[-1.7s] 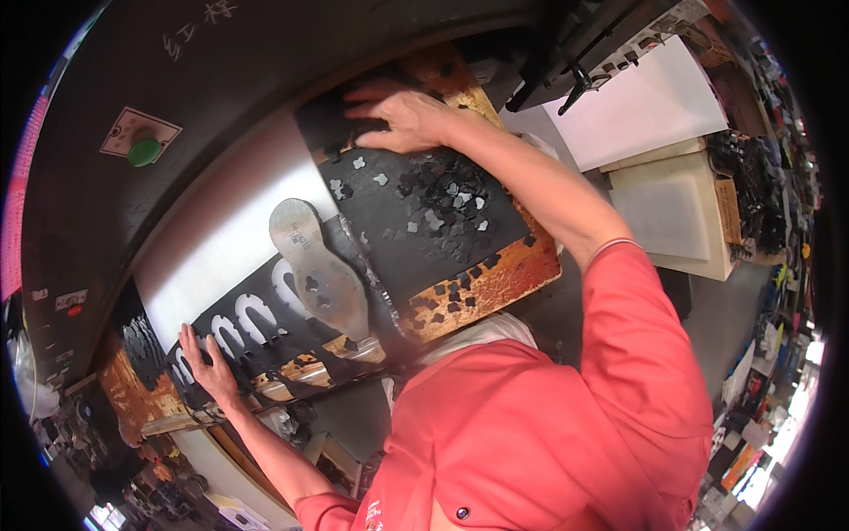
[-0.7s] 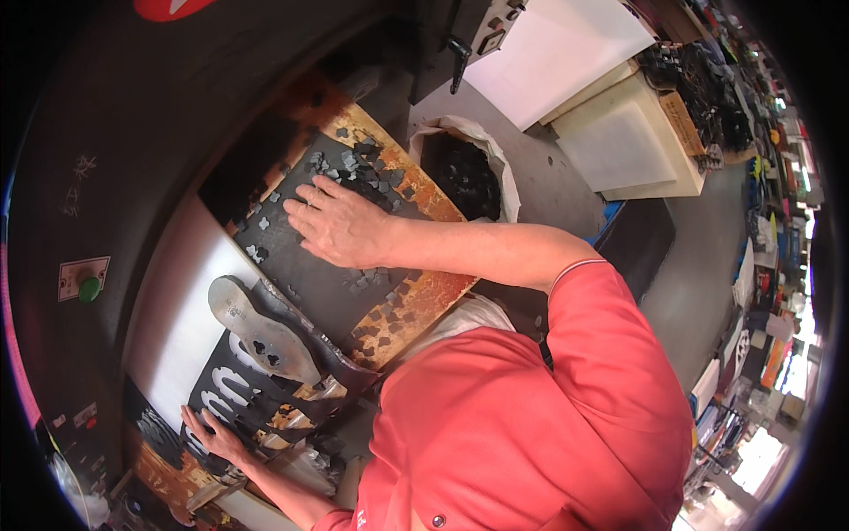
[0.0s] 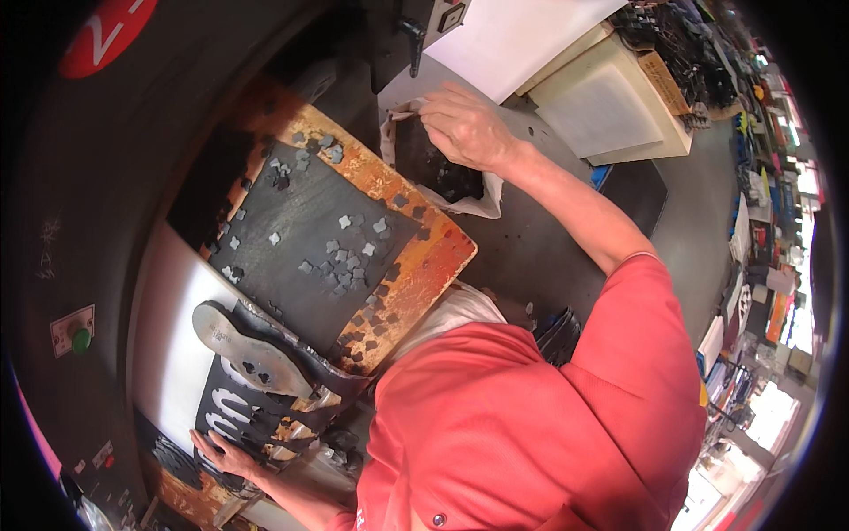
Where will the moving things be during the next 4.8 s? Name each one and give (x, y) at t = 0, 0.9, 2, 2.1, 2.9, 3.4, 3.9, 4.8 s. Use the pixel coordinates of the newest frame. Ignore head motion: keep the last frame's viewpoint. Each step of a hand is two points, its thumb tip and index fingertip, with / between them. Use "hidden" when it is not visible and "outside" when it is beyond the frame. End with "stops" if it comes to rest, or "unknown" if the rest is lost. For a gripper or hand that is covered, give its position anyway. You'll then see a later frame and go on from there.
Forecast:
right hand: (429, 125)/(426, 117) (389, 221)/(385, 211) (407, 112)/(402, 103) (321, 151)/(314, 136) (278, 122)/(266, 110) (343, 145)/(335, 140) (256, 280)/(239, 270) (355, 245)/(346, 243)

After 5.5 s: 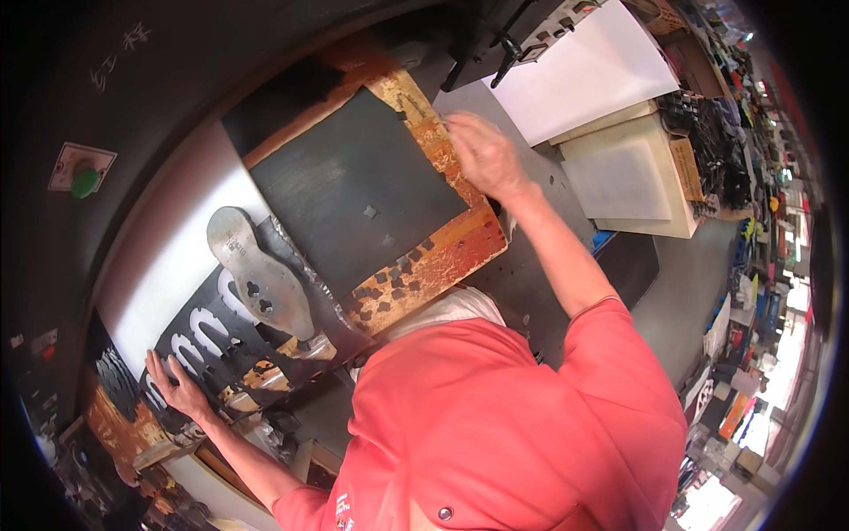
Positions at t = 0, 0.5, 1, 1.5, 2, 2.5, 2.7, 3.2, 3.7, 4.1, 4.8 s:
metal sole-shaped cutting die: (260, 275) (260, 275) (257, 264) (339, 182) (356, 199) stops
black rubber sheet with cutouts: (228, 342) (228, 342) (219, 354) (236, 343) (266, 330) (305, 372) (349, 371) (364, 408) (396, 404) (536, 393) (501, 439)
left hand: (170, 360)/(153, 352) (179, 357)/(158, 350) (186, 349)/(161, 344) (197, 349)/(168, 341) (204, 367)/(187, 368) (253, 430)/(243, 427) (292, 426)/(287, 418) (302, 441)/(304, 431) (336, 415)/(336, 411) (552, 500)/(559, 493) (441, 511)/(450, 503)
right hand: (459, 135)/(451, 127) (403, 213)/(394, 206) (303, 315)/(264, 258) (369, 234)/(369, 166) (276, 312)/(243, 277) (304, 373)/(310, 370) (361, 389)/(373, 387) (394, 465)/(403, 465) (462, 455)/(466, 450) (613, 501)/(620, 495) outside

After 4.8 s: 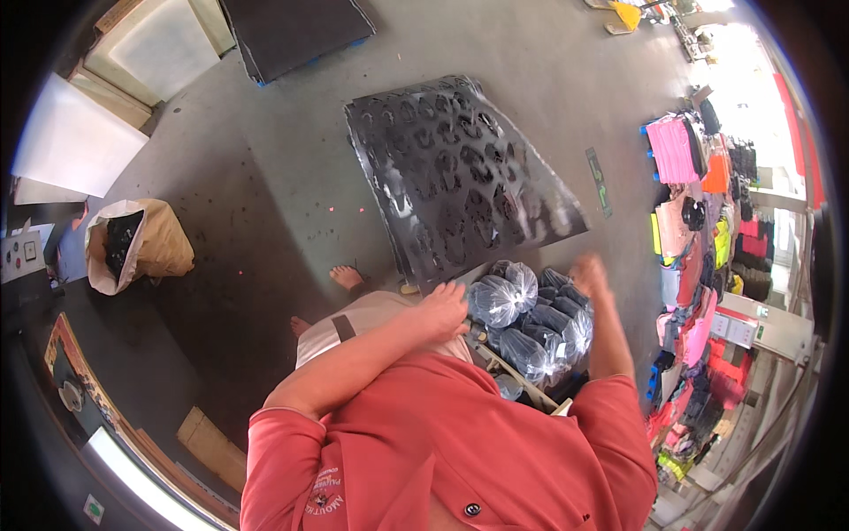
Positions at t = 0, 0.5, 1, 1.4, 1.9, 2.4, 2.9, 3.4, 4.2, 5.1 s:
left hand: (463, 324)/(460, 302) (333, 320)/(326, 311) (254, 455)/(252, 451) outside outside outside outside outside outside outside
right hand: (576, 271)/(577, 268) (433, 265)/(430, 258) (300, 233)/(299, 226) (207, 504)/(203, 505) outside outside outside outside outside outside

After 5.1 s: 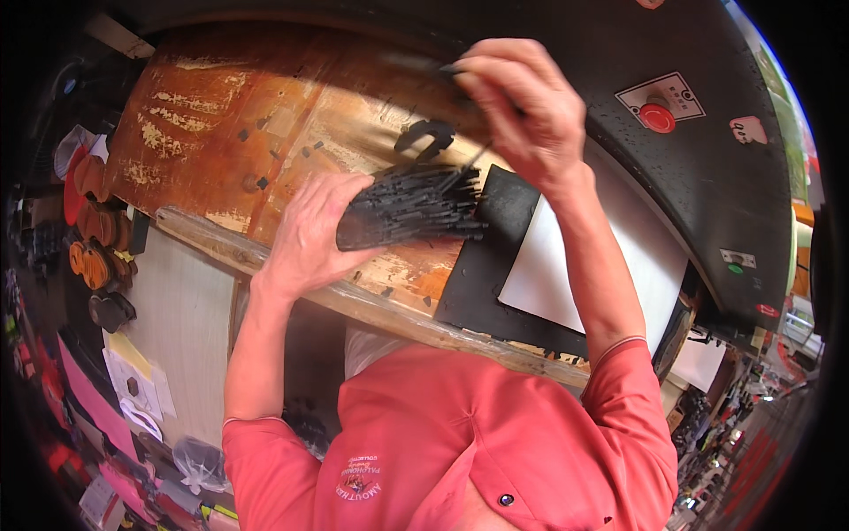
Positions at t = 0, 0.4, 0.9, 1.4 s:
stack of black U-shaped rubber pieces: (409, 207) (414, 224) (408, 221) (406, 218)
black U-shaped rubber piece: (424, 65) (378, 138) (380, 152) (371, 139)
right hand: (465, 82)/(468, 72) (432, 138)/(427, 126) (439, 185)/(422, 160) (430, 172)/(416, 154)

